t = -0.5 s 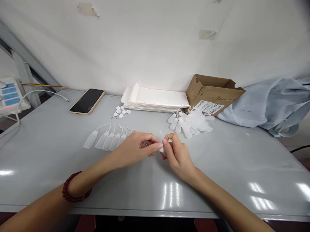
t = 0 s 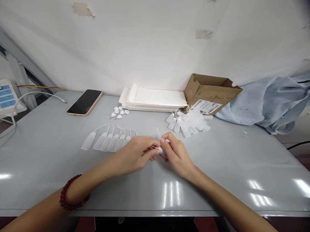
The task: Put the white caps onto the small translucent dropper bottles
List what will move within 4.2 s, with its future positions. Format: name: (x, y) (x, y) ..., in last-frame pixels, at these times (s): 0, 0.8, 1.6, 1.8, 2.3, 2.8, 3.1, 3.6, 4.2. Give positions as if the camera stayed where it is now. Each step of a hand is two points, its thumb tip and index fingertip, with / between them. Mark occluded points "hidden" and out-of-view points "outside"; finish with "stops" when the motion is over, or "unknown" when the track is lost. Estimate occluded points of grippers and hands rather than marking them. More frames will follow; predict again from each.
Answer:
translucent dropper bottle: (166, 148) (166, 150) (183, 125) (196, 111) hidden hidden hidden hidden hidden
white bottle cap: (160, 150) (162, 151) (178, 120) (192, 105) hidden hidden hidden hidden hidden
translucent dropper bottle: hidden hidden (132, 145) (132, 145) (132, 145) (132, 145) (134, 145) (169, 135) (163, 139)
white bottle cap: hidden hidden hidden hidden hidden (128, 119) (129, 119) (146, 132) (156, 140)
left hand: (159, 149)/(160, 156) (163, 149)/(158, 159) (140, 122)/(140, 126) (121, 115)/(121, 114) (122, 118)/(122, 120) (127, 120)/(128, 120) (129, 120)/(129, 121) (146, 135)/(145, 134) (158, 142)/(158, 141)
right hand: (161, 139)/(162, 147) (162, 140)/(163, 146) (183, 118)/(187, 124) (197, 112)/(200, 115) (181, 121)/(184, 117) (130, 158)/(135, 135) (131, 155)/(134, 137) (167, 144)/(164, 126) (164, 141)/(159, 135)

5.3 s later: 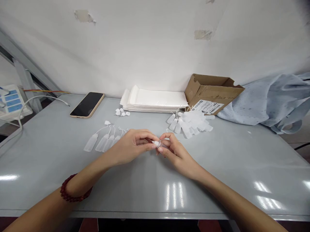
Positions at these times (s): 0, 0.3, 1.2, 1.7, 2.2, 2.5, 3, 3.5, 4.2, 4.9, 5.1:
translucent dropper bottle: (164, 144) (164, 144) (164, 146) (163, 148) (163, 150) (162, 149) (165, 156) (168, 154) (196, 118) (198, 141) (199, 148)
white bottle cap: (156, 143) (156, 142) (157, 145) (157, 147) (157, 147) (156, 146) (160, 153) (164, 152) hidden hidden (195, 142)
left hand: (157, 145)/(161, 146) (158, 142)/(160, 139) (159, 147)/(159, 147) (160, 146)/(153, 155) (158, 149)/(159, 153) (159, 147)/(149, 158) (161, 153)/(145, 161) (157, 153)/(152, 161) (107, 121)/(111, 119) (108, 122)/(111, 123) unknown
right hand: (160, 147)/(160, 142) (160, 146)/(161, 141) (161, 147)/(160, 144) (159, 151)/(160, 147) (159, 148)/(161, 147) (158, 152)/(158, 149) (150, 166)/(158, 152) (157, 156)/(159, 152) (194, 121)/(196, 109) (182, 127)/(181, 117) (157, 144)/(156, 133)

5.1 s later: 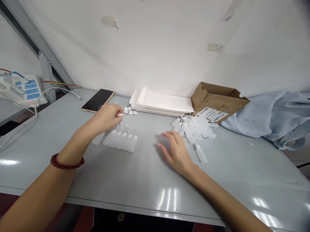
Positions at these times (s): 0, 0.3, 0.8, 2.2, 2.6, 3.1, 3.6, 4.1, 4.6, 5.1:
translucent dropper bottle: (133, 144) (133, 144) (145, 144) (181, 143) (173, 145) (169, 149) (168, 152) (169, 152) (168, 153) (170, 157)
white bottle cap: (121, 117) (128, 115) (142, 122) (158, 154) (163, 139) (168, 144) (167, 147) (165, 147) (166, 150) (167, 153)
right hand: (161, 144)/(161, 134) (127, 161)/(136, 133) (142, 153)/(145, 137) (178, 148)/(175, 137) (170, 148)/(168, 140) (165, 152)/(165, 144) (164, 154)/(164, 148) (164, 155)/(164, 141) (163, 157)/(163, 146) (164, 160)/(166, 152)

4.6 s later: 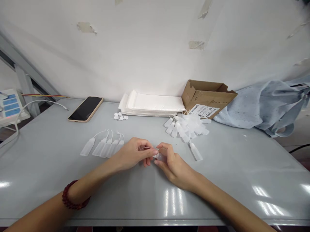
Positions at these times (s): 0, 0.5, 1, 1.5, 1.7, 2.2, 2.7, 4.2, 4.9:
translucent dropper bottle: (161, 157) (163, 160) (162, 158) (163, 158) (163, 158) (166, 161) (167, 160) (197, 128) hidden
white bottle cap: (156, 155) (157, 158) (158, 157) (159, 158) (160, 158) (161, 159) (162, 159) hidden hidden
left hand: (159, 152)/(156, 158) (157, 162)/(160, 160) (160, 155)/(159, 158) (159, 157)/(159, 162) (161, 160)/(162, 164) (164, 161)/(164, 161) (163, 154)/(156, 165) (140, 132)/(142, 127) (108, 122)/(119, 117)
right hand: (157, 161)/(156, 150) (158, 164)/(159, 155) (158, 163)/(157, 154) (155, 156)/(163, 159) (156, 156)/(165, 161) (165, 148)/(169, 159) (168, 148)/(166, 155) (194, 123)/(193, 125) (189, 128)/(192, 122)

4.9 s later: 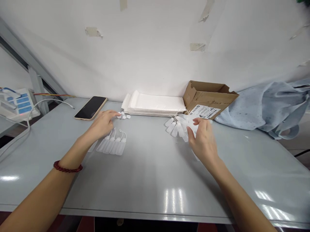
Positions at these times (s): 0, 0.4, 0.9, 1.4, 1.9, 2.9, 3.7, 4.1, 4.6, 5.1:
translucent dropper bottle: (121, 147) (121, 147) (121, 147) (124, 148) (163, 143) (162, 151) (162, 151) (164, 154) (162, 154) (164, 159)
white bottle cap: hidden hidden hidden (119, 116) (146, 135) (156, 148) (157, 148) (158, 151) (157, 152) (160, 157)
left hand: (112, 121)/(121, 116) (117, 120)/(119, 119) (120, 117)/(121, 117) (121, 116)/(122, 116) (145, 133)/(147, 136) (157, 149)/(161, 150) (159, 148)/(157, 154) (158, 153)/(159, 154) (160, 151)/(156, 158) (161, 159)/(152, 170)
right hand: (189, 128)/(192, 122) (179, 133)/(179, 129) (123, 154)/(127, 139) (118, 160)/(123, 139) (156, 149)/(161, 134) (166, 157)/(157, 148) (167, 156)/(158, 152) (164, 160)/(163, 151) (166, 158)/(160, 154) (163, 157)/(163, 160)

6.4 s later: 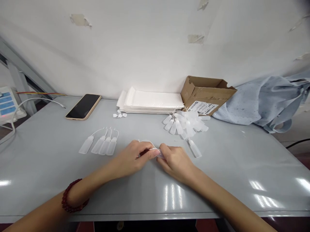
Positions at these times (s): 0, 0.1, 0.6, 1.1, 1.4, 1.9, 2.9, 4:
translucent dropper bottle: (161, 155) (161, 155) (164, 157) (193, 120) (193, 122) hidden hidden hidden
white bottle cap: (155, 151) (155, 151) (156, 154) (188, 116) (188, 116) hidden hidden hidden
translucent dropper bottle: (111, 147) (111, 147) (111, 147) (111, 147) (111, 147) (111, 147) (119, 145) (156, 144)
white bottle cap: hidden hidden hidden hidden hidden (121, 117) (123, 116) (150, 141)
left hand: (158, 150)/(150, 161) (158, 152)/(151, 161) (158, 156)/(151, 162) (118, 114)/(119, 114) (118, 115)/(119, 112) (121, 118)/(121, 118) (122, 119)/(122, 117) (150, 145)/(151, 143)
right hand: (160, 155)/(163, 159) (159, 158)/(164, 160) (161, 164)/(171, 165) (189, 122)/(193, 124) (188, 121)/(193, 119) (185, 123)/(187, 121) (112, 155)/(118, 141) (162, 147)/(151, 140)

